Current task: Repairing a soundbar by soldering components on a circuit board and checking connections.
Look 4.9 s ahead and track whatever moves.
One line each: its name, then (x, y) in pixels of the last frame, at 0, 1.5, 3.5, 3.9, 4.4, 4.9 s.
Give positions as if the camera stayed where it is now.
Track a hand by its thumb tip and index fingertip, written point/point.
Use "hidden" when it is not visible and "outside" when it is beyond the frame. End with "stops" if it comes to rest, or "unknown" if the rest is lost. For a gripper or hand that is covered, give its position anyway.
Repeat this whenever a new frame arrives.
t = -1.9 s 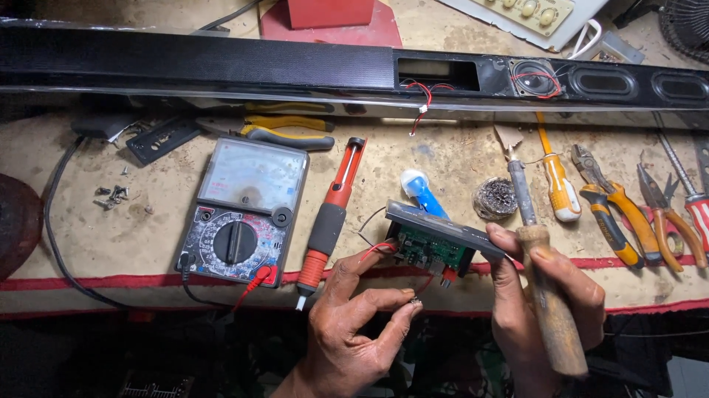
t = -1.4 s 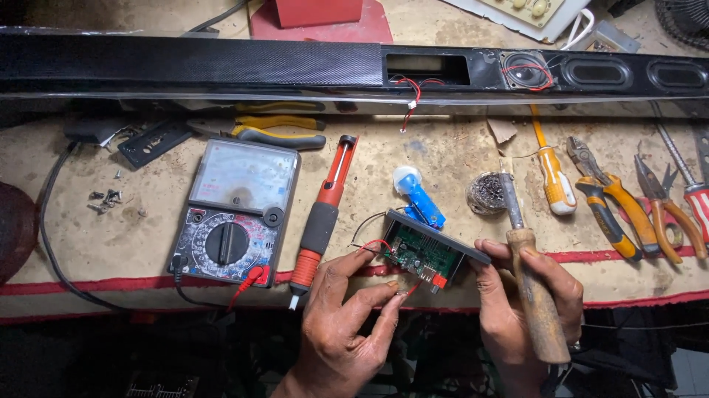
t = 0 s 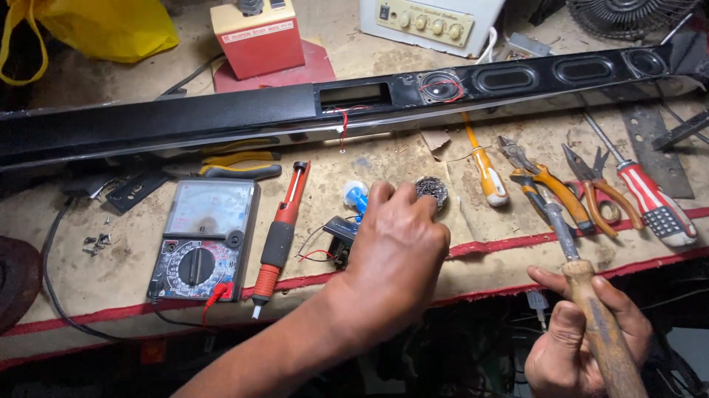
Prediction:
wooden-handled soldering iron: (590, 307) outside hidden hidden hidden hidden
green circuit board module with black faceplate: (343, 240) (343, 240) (343, 240) (355, 257) (349, 262) (356, 270)
left hand: (414, 248)/(424, 254) (337, 339)/(330, 333) (282, 376)/(281, 368) (294, 369)/(288, 355) (321, 291)/(303, 264) (319, 257)/(319, 253)
right hand: (571, 304)/(604, 285) outside (391, 330)/(399, 310) (362, 264)/(360, 249) (364, 264)/(366, 250) (366, 278)/(366, 262)

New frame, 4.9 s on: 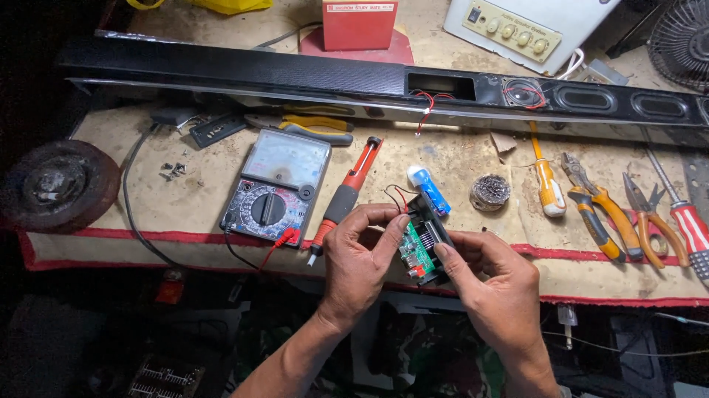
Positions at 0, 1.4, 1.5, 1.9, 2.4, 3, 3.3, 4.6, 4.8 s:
green circuit board module with black faceplate: (423, 243) (404, 247) (403, 249) (404, 252) (406, 252) (400, 249) (399, 246) (408, 237) (409, 238)
left hand: (404, 219)/(403, 216) (406, 209)/(403, 203) (411, 210)/(408, 205) (418, 207)/(417, 201) (418, 208)/(419, 200) (409, 209)/(401, 189) (417, 214)/(410, 192) (431, 206)/(430, 204) (432, 205)/(430, 204)
right hand: (439, 250)/(440, 236) (462, 226)/(461, 217) (450, 213)/(446, 206) (427, 198)/(430, 182) (429, 197)/(425, 193) (436, 198)/(430, 192) (432, 203)/(430, 198) (449, 205)/(422, 205) (435, 211)/(420, 198)

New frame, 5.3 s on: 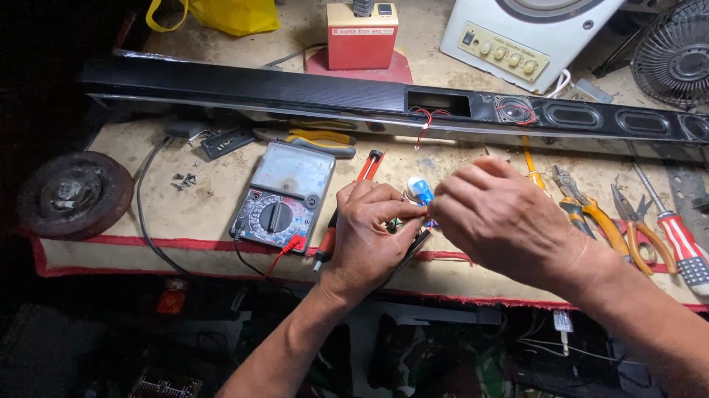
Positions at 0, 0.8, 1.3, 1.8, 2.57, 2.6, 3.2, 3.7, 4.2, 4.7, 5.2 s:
green circuit board module with black faceplate: (408, 243) (411, 241) (410, 244) (415, 244) (415, 247) (416, 246) (422, 234) (421, 233) (419, 228) stops
left hand: (428, 217)/(427, 214) (431, 216)/(430, 213) (428, 215)/(428, 211) (432, 215)/(434, 209) (432, 212)/(436, 205) (431, 211)/(435, 204) (439, 186)/(437, 182) (428, 194)/(424, 170) (397, 267)/(387, 233) (386, 252)/(384, 229) (403, 249)/(389, 222)
right hand: (427, 212)/(438, 209) (446, 213)/(443, 207) (428, 212)/(444, 212) (446, 209)/(441, 204) (451, 207)/(448, 201) (456, 205)/(452, 196) (484, 244)/(486, 238) (493, 237)/(494, 236) (488, 240)/(489, 231) (450, 232)/(451, 208) (451, 237)/(451, 218)

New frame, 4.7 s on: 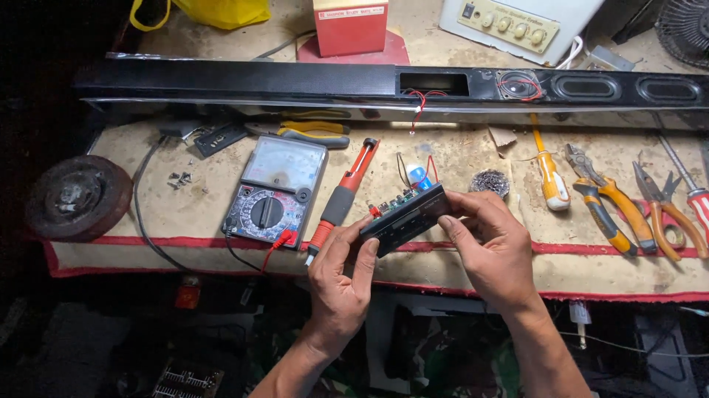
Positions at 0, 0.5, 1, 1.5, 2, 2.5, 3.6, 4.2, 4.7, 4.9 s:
left hand: (373, 244)/(371, 219) (392, 239)/(377, 212) (394, 240)/(377, 205) (390, 246)/(375, 221) (388, 246)/(372, 221) (388, 247)/(371, 218) (389, 248)/(373, 223) stops
right hand: (444, 220)/(444, 194) (445, 226)/(444, 205) (446, 224)/(449, 205) (444, 224)/(447, 206) (441, 225)/(446, 207) stops

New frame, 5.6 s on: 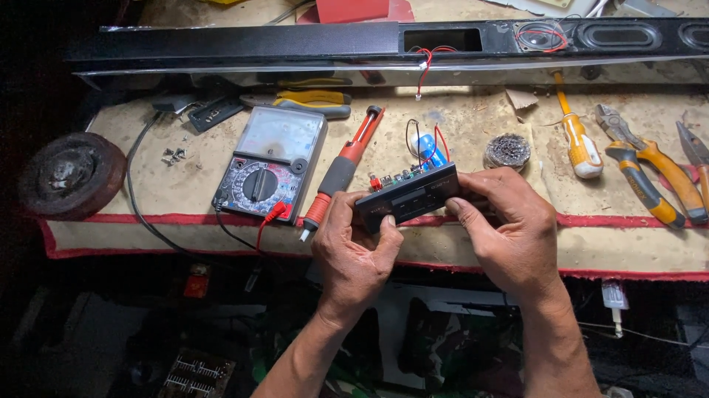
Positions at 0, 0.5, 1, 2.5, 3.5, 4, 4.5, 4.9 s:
green circuit board module with black faceplate: (408, 195) (408, 194) (406, 195) (406, 197) (407, 197) (407, 198) (416, 206) (415, 207)
left hand: (389, 221)/(375, 196) (389, 221)/(374, 198) (390, 223)/(375, 201) (387, 224)/(373, 207) (388, 225)/(374, 211) (388, 231)/(377, 223) (411, 245)/(389, 237) (407, 241)/(388, 237)
right hand: (449, 196)/(452, 175) (449, 196)/(452, 176) (448, 196)/(451, 176) (448, 197)/(451, 177) (449, 197)/(452, 178) (454, 199)/(455, 185) (462, 201)/(449, 182) (463, 204)/(450, 181)

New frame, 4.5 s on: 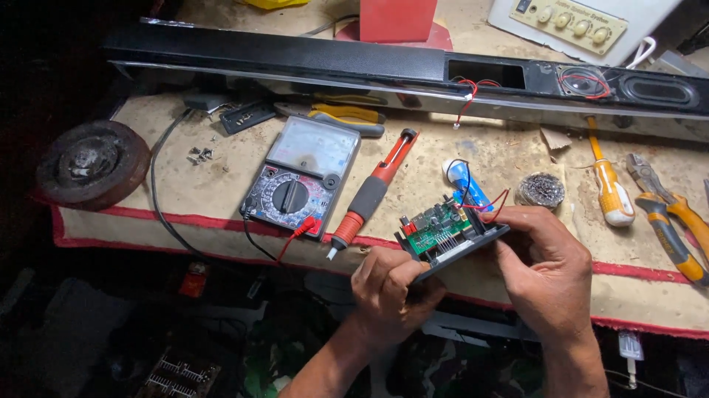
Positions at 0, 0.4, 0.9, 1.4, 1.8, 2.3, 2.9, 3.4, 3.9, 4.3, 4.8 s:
green circuit board module with black faceplate: (451, 238) (449, 239) (449, 239) (446, 237) (449, 237) (462, 245) (460, 222) (468, 199) (471, 204) (466, 201) (471, 206)
left hand: (444, 278)/(423, 268) (439, 273)/(422, 268) (439, 275)/(421, 267) (440, 274)/(420, 267) (440, 280)/(429, 267) (457, 280)/(449, 278) (458, 263)/(460, 247) (472, 252)/(478, 229) (447, 234)/(435, 207) (445, 232)/(435, 202) (454, 233)/(442, 207)
right hand: (497, 238)/(486, 218) (496, 240)/(486, 216) (492, 238)/(486, 219) (490, 237)/(485, 218) (489, 234)/(487, 213) (496, 236)/(505, 211) (490, 239)/(509, 191) (471, 265)/(499, 185) (471, 266)/(500, 185) (453, 269)/(502, 192) (469, 247)/(486, 239)

